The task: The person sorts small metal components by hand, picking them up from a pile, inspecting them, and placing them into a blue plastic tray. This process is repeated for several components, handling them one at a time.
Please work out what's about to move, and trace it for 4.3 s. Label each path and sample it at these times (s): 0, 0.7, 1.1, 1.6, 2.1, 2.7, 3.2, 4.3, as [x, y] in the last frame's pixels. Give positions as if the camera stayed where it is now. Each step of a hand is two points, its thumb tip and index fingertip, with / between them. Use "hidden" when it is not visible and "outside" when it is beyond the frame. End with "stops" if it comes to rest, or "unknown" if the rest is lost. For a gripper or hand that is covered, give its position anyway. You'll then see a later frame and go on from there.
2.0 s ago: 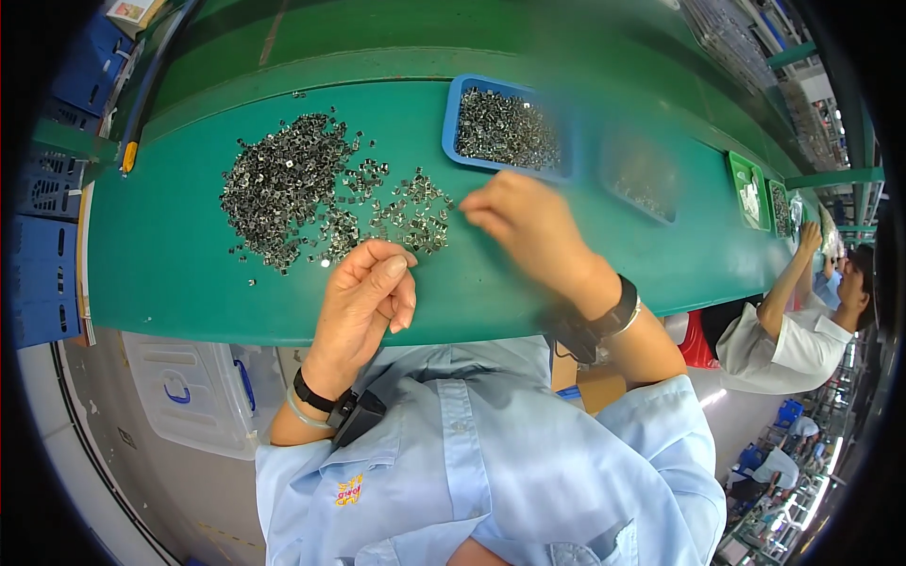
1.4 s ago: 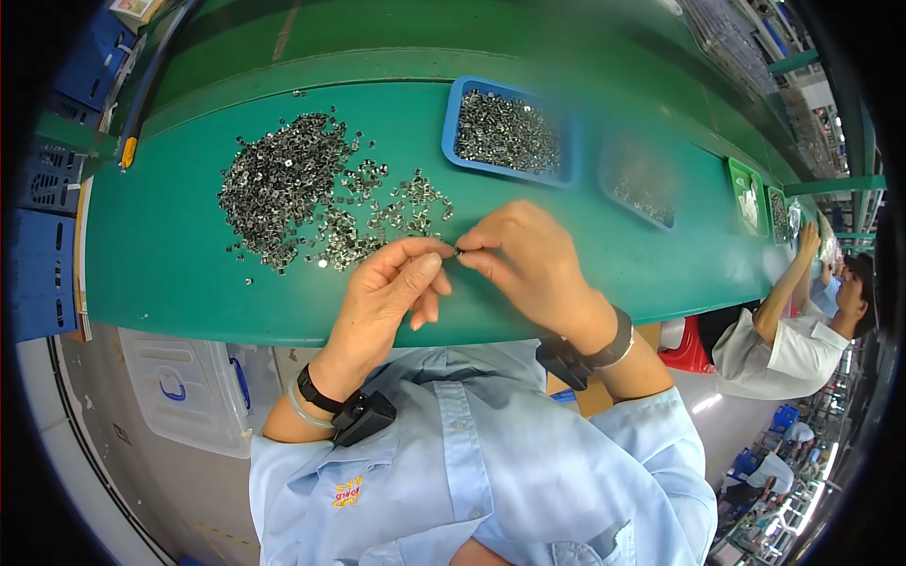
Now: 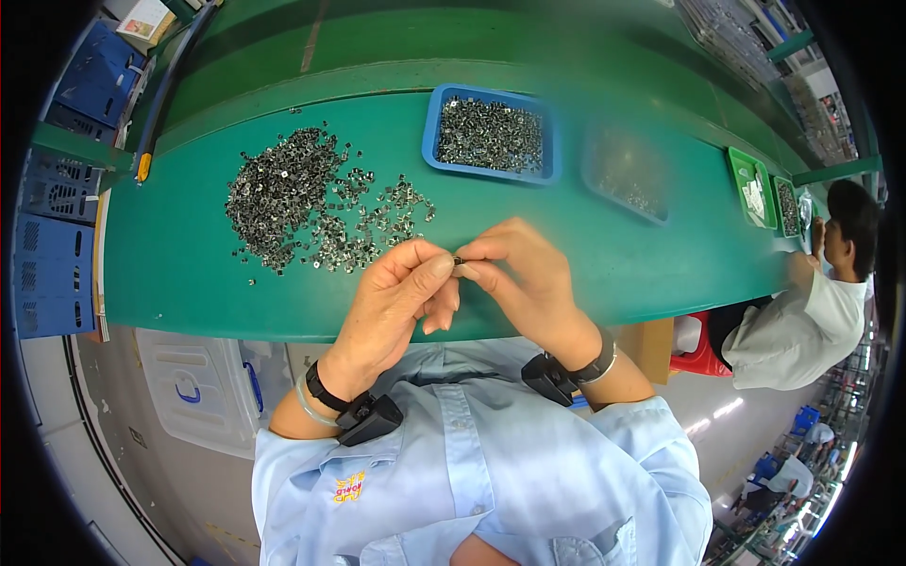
small dark metal component: [457, 262] [451, 261] [448, 262] [451, 263] [451, 263] [461, 272] [467, 274] [470, 287]
left hand: [437, 256]/[451, 272] [435, 254]/[449, 264] [434, 258]/[446, 267] [436, 258]/[445, 268] [435, 256]/[447, 264] [443, 261]/[453, 265] [446, 264]/[454, 269] [453, 275]/[455, 279]

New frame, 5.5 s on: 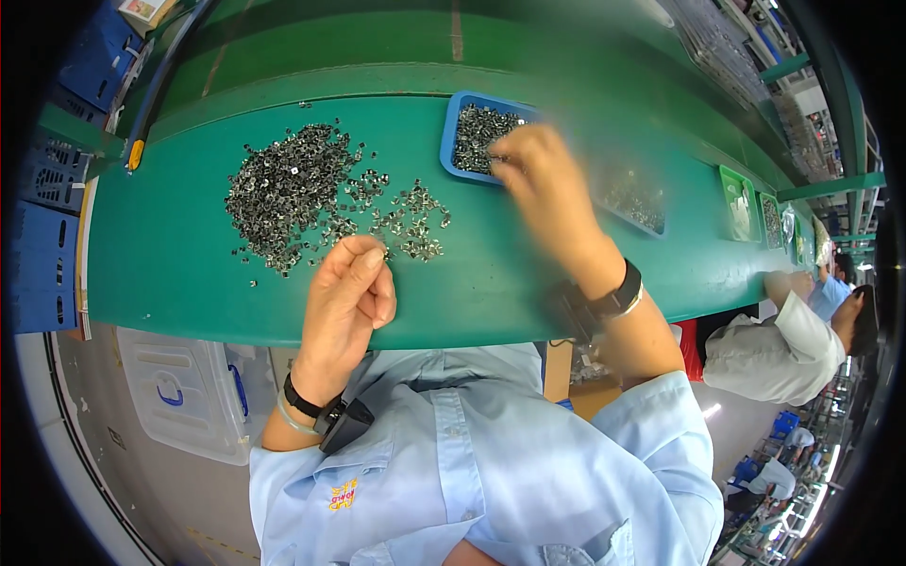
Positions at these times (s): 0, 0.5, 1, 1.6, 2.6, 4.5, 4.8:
small dark metal component: hidden [464, 221] [466, 230] [471, 242] hidden hidden hidden
left hand: [372, 249]/[383, 248] [407, 265]/[416, 264] [431, 256]/[439, 256] [462, 244]/[469, 245] [427, 231]/[430, 216] [432, 233]/[441, 224] [451, 233]/[459, 223]
right hand: [501, 166]/[499, 151] [475, 230]/[474, 216] [481, 239]/[480, 222] [482, 253]/[484, 234] [520, 197]/[521, 183] [467, 230]/[460, 204] [472, 243]/[463, 207]

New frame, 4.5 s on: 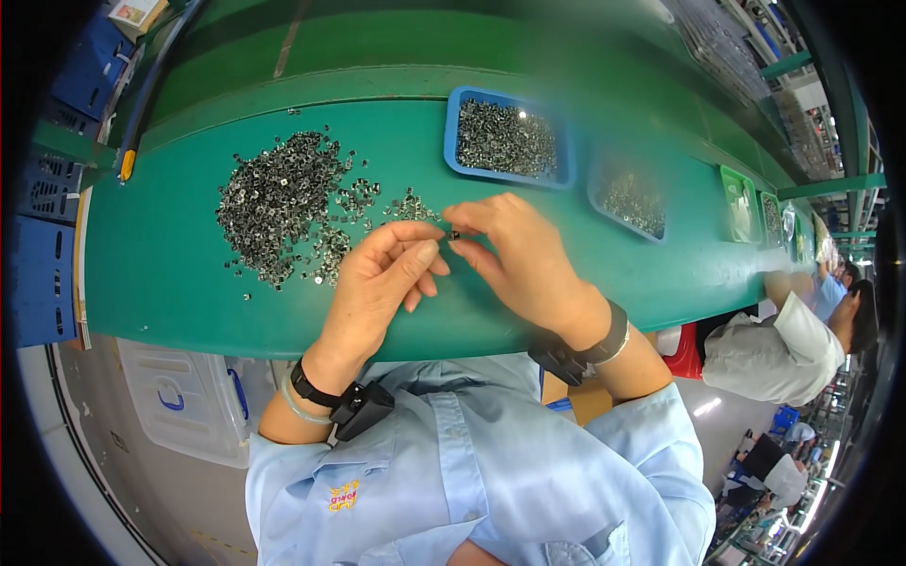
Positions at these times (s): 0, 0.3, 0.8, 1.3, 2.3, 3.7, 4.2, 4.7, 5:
left hand: [428, 246]/[438, 236] [448, 246]/[456, 234] [458, 257]/[461, 241] [452, 256]/[451, 241] [394, 242]/[394, 210] [371, 335]/[369, 274] [384, 326]/[394, 268] unknown
right hand: [465, 243]/[457, 217] [470, 256]/[459, 221] [477, 258]/[479, 237] [476, 256]/[478, 239] [489, 235]/[487, 218] [430, 254]/[401, 220] [426, 246]/[402, 219] [520, 235]/[506, 216] [521, 228]/[515, 209]

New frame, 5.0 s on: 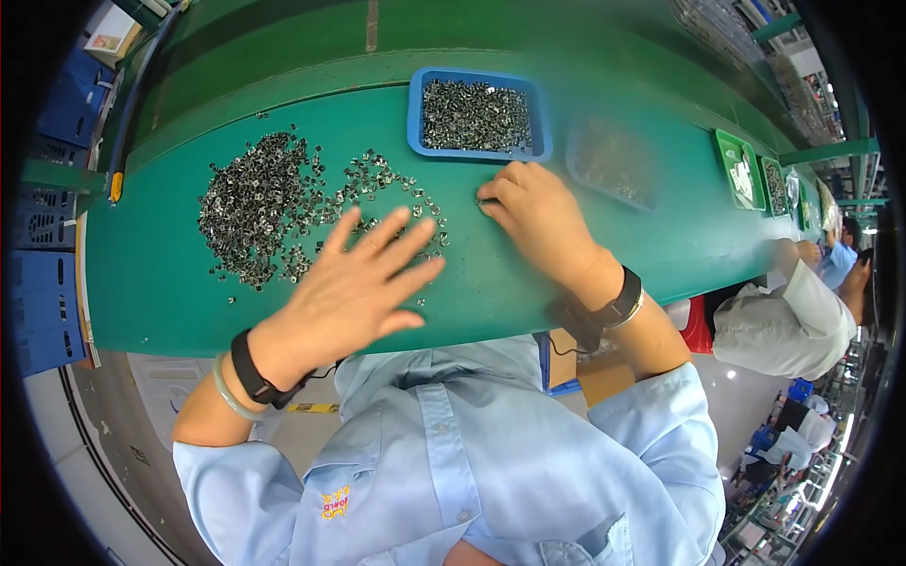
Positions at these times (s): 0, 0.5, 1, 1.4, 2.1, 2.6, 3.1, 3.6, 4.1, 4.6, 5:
small dark metal component: hidden hidden hidden [467, 254] [425, 264] [418, 263] [426, 256] [428, 262] [439, 267] [449, 265] [446, 264]
left hand: [408, 314]/[426, 254] [417, 319]/[425, 286] [410, 303]/[422, 280] [429, 292]/[429, 277] [412, 265]/[433, 263] [402, 260]/[429, 272] [406, 252]/[424, 258] [412, 258]/[419, 266] [423, 260]/[436, 271] [432, 258]/[445, 267] [432, 254]/[443, 259]
right hand: [496, 209]/[488, 189] [486, 225]/[483, 212] [487, 239]/[481, 229] [477, 264]/[470, 250] [442, 276]/[438, 258] [434, 274]/[429, 256] [443, 266]/[440, 252] [442, 276]/[439, 261] [452, 276]/[449, 261] [460, 273]/[458, 258] [457, 273]/[456, 257]

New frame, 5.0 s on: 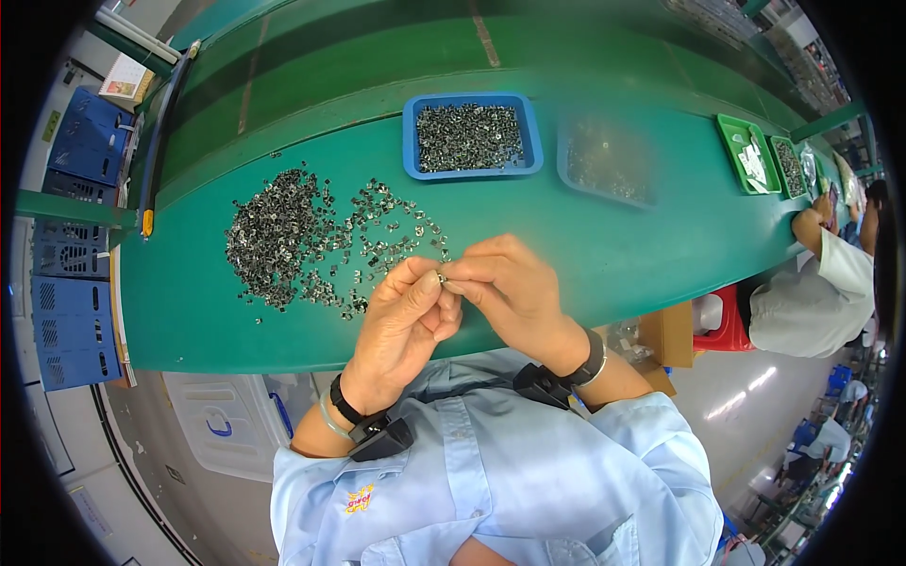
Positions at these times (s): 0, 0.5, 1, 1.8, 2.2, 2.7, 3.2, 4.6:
small dark metal component: [442, 277] [445, 276] [447, 278] [441, 297] [435, 289] [436, 295] [440, 295] hidden
left hand: [427, 269]/[439, 273] [430, 271]/[437, 280] [425, 274]/[438, 278] [420, 290]/[435, 291] [419, 284]/[431, 285] [416, 289]/[433, 291] [415, 283]/[431, 293] [376, 283]/[390, 276]
right hand: [453, 285]/[449, 270] [453, 284]/[452, 270] [455, 287]/[456, 273] [451, 299]/[447, 285] [445, 294]/[443, 281] [446, 297]/[445, 286] [446, 298]/[445, 284] [466, 246]/[456, 237]

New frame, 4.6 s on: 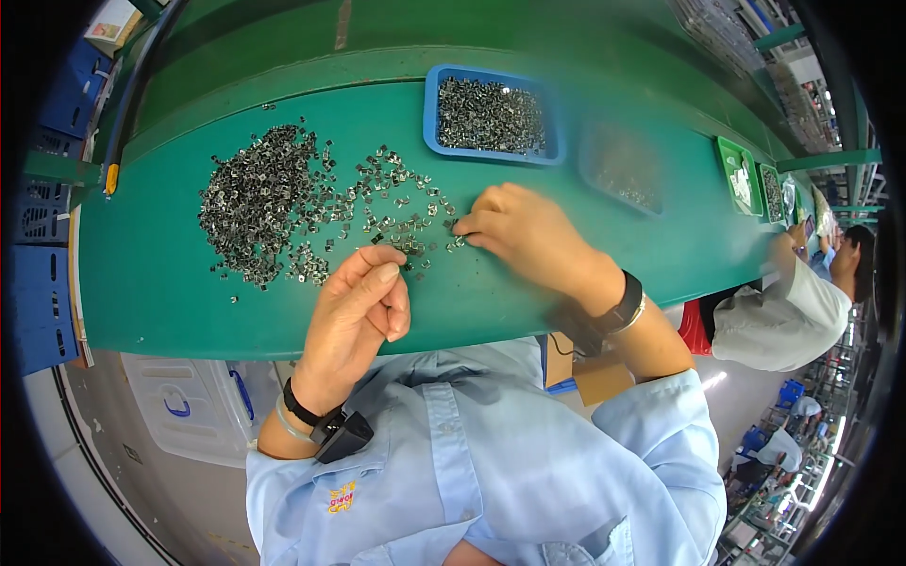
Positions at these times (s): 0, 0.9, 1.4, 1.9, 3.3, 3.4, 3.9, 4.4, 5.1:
small dark metal component: [457, 233] [461, 278] [461, 284] [466, 287] [471, 286] [472, 287] [478, 277] [504, 129] hidden
left hand: [387, 266]/[402, 258] [444, 270]/[460, 275] [447, 275]/[452, 279] [452, 277]/[453, 281] [459, 274]/[458, 287] [458, 270]/[460, 286] [450, 260]/[466, 283] [375, 263]/[392, 268] [443, 266]/[466, 271]
right hand: [479, 232]/[471, 222] [472, 284]/[478, 269] [474, 288]/[474, 276] [472, 294]/[473, 280] [477, 291]/[481, 281] [476, 289]/[480, 276] [480, 278]/[485, 270] [506, 147]/[511, 135] [475, 275]/[475, 258]

